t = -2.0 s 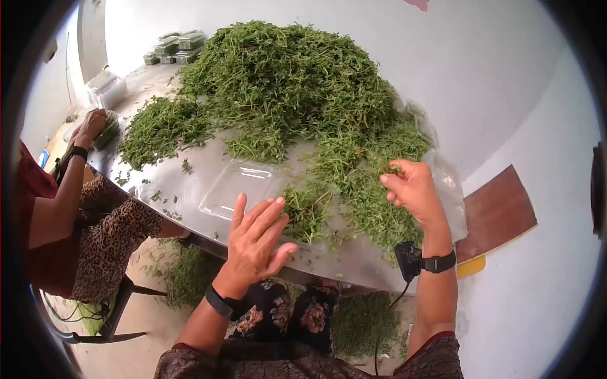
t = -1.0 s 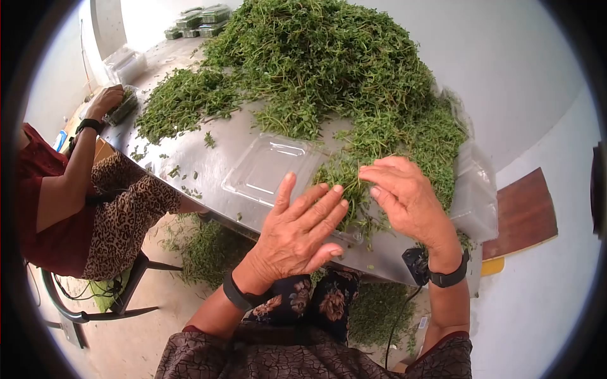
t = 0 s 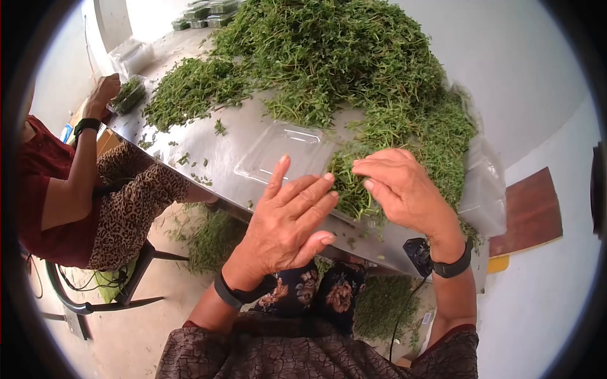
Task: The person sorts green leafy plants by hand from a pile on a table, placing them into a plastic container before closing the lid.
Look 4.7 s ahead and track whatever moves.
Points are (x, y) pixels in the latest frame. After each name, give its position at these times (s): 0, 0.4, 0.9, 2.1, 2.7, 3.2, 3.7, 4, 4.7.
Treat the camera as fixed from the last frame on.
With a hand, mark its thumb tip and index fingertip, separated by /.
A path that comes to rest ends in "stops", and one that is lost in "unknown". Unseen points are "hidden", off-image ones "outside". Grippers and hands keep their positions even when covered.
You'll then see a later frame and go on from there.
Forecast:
small bunch of leafy greens: hidden hidden hidden hidden hidden (439, 168) (426, 161) (439, 181) (439, 180)
left hand: (335, 233)/(330, 194) (360, 226)/(337, 211) (337, 234)/(333, 200) (332, 235)/(340, 204) (326, 294)/(318, 288) (329, 288)/(321, 284) (323, 280)/(317, 277) stops
right hand: (371, 182)/(363, 170) (354, 183)/(351, 181) (403, 163)/(400, 139) (376, 174)/(367, 157) (424, 183)/(425, 170) (446, 165)/(446, 166) (433, 162)/(433, 154) (442, 185)/(443, 174) (444, 182)/(445, 172)

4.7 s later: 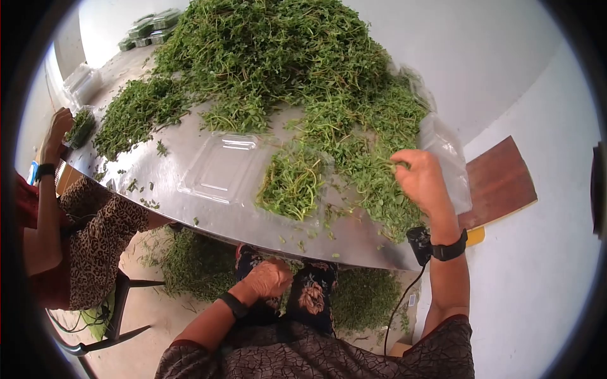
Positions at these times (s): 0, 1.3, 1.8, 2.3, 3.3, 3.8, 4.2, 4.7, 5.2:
small bunch of leafy greens: (391, 167) (347, 158) (307, 162) hidden hidden hidden hidden hidden hidden
small bunch of leafy greens: hidden hidden hidden hidden hidden (370, 167) (368, 170) (383, 160) (312, 164)
right hand: (393, 169)/(393, 158) (347, 150)/(341, 140) (360, 124)/(360, 109) (329, 133)/(325, 122) (356, 171)/(356, 155) (376, 173)/(377, 152) (377, 177)/(374, 162) (387, 160)/(383, 147) (347, 174)/(346, 157)

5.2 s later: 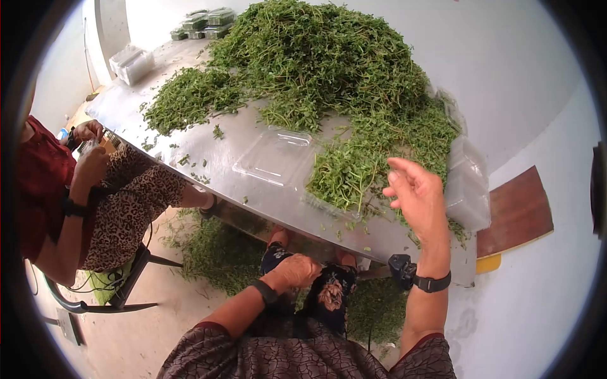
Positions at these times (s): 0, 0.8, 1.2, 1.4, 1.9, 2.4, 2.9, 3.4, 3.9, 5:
leafy green sprig: hidden hidden hidden hidden hidden hidden (338, 188) (325, 161) (341, 266) (340, 313)
left hand: (319, 275)/(311, 272) (335, 237)/(341, 213) (324, 208)/(330, 202) (325, 210)/(327, 206) (324, 206)/(328, 199) (294, 210)/(302, 194) (332, 199)/(332, 185) (312, 161)/(314, 153) (317, 268)/(321, 259) (293, 322)/(298, 319)
right hand: (388, 174)/(388, 162) (349, 229)/(349, 210) (368, 227)/(369, 208) (363, 217)/(368, 197) (336, 197)/(345, 205) (364, 210)/(366, 193) (364, 223)/(366, 211) (383, 226)/(386, 211) (348, 288)/(368, 264) (313, 326)/(320, 332)

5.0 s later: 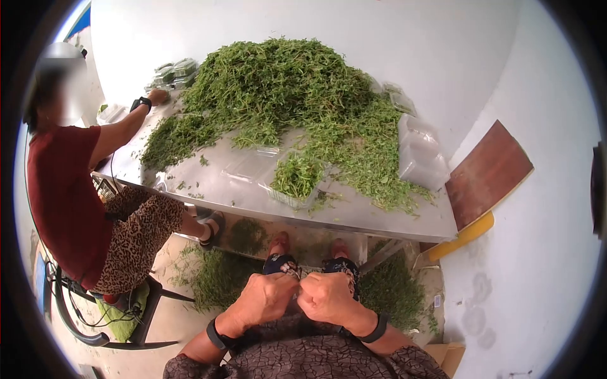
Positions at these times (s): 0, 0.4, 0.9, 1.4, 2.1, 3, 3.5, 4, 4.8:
leafy green sprig: (321, 270) (324, 285) (319, 267) (310, 188) hidden hidden hidden hidden hidden
left hand: (287, 293)/(290, 289) (315, 298)/(320, 296) (318, 270)/(327, 260) (281, 248)/(287, 234) (282, 202)/(281, 181) (298, 194)/(287, 184) (304, 272)/(293, 272) (303, 269)/(299, 268) (301, 266)/(294, 268)
right hand: (304, 293)/(311, 296) (332, 272)/(325, 275) (328, 259)/(313, 260) (311, 189)/(304, 186) (310, 175)/(306, 167) (310, 167)/(308, 157) (327, 152)/(319, 138) (336, 128)/(332, 128) (344, 121)/(339, 117)

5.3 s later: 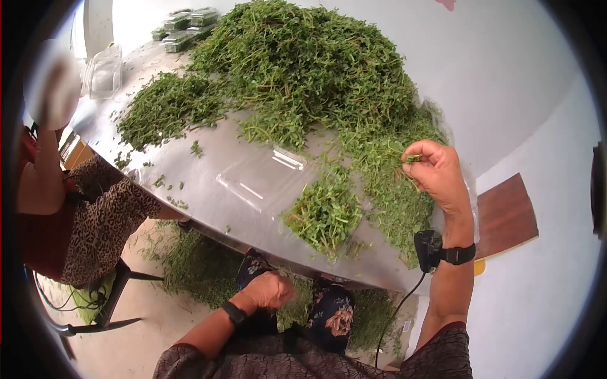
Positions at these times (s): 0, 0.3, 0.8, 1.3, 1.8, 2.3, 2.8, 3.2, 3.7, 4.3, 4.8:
small bunch of leafy greens: (406, 161) (381, 181) (329, 199) hidden hidden hidden hidden hidden hidden hidden hidden
small bunch of leafy greens: hidden hidden hidden hidden hidden hidden hidden hidden hidden (373, 151) (400, 143)
left hand: (291, 295)/(284, 293) (292, 295)/(284, 293) (293, 294)/(284, 291) (292, 298)/(287, 293) (324, 263)/(324, 222) (328, 249)/(318, 224) (313, 242)/(314, 222) (320, 263)/(324, 234) (328, 272)/(328, 249) (313, 302)/(310, 301) (311, 292)/(318, 286)
right hand: (405, 166)/(405, 159) (378, 187)/(378, 180) (360, 206)/(359, 184) (329, 255)/(329, 235) (347, 251)/(347, 230) (336, 224)/(338, 212) (366, 228)/(362, 208) (362, 265)/(361, 244) (392, 234)/(390, 212) (373, 164)/(378, 144) (408, 150)/(411, 149)

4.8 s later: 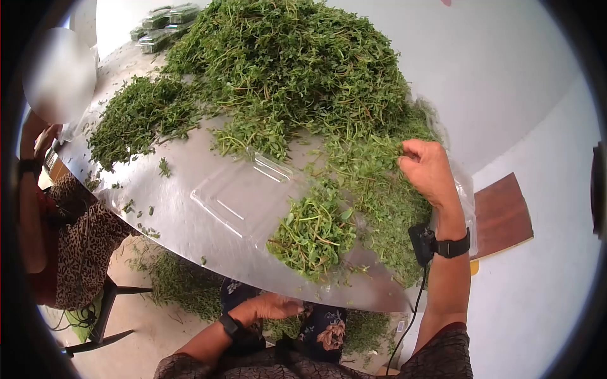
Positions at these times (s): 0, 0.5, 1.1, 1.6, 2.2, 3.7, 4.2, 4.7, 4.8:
small bunch of leafy greens: (396, 153) (432, 177) (328, 223) hidden hidden hidden hidden hidden hidden
left hand: (301, 309)/(308, 301) (301, 312)/(299, 309) (294, 320)/(297, 315) (288, 300)/(300, 274) (273, 281)/(283, 257) (327, 279)/(300, 250) (341, 287)/(328, 249) (339, 284)/(313, 261) (333, 284)/(314, 257)
right hand: (405, 161)/(408, 159) (432, 178)/(433, 184) (378, 228)/(373, 208) (352, 270)/(351, 251) (348, 265)/(354, 243) (342, 240)/(348, 231) (350, 244)/(349, 224) (344, 240)/(346, 224) (344, 232)/(343, 212)

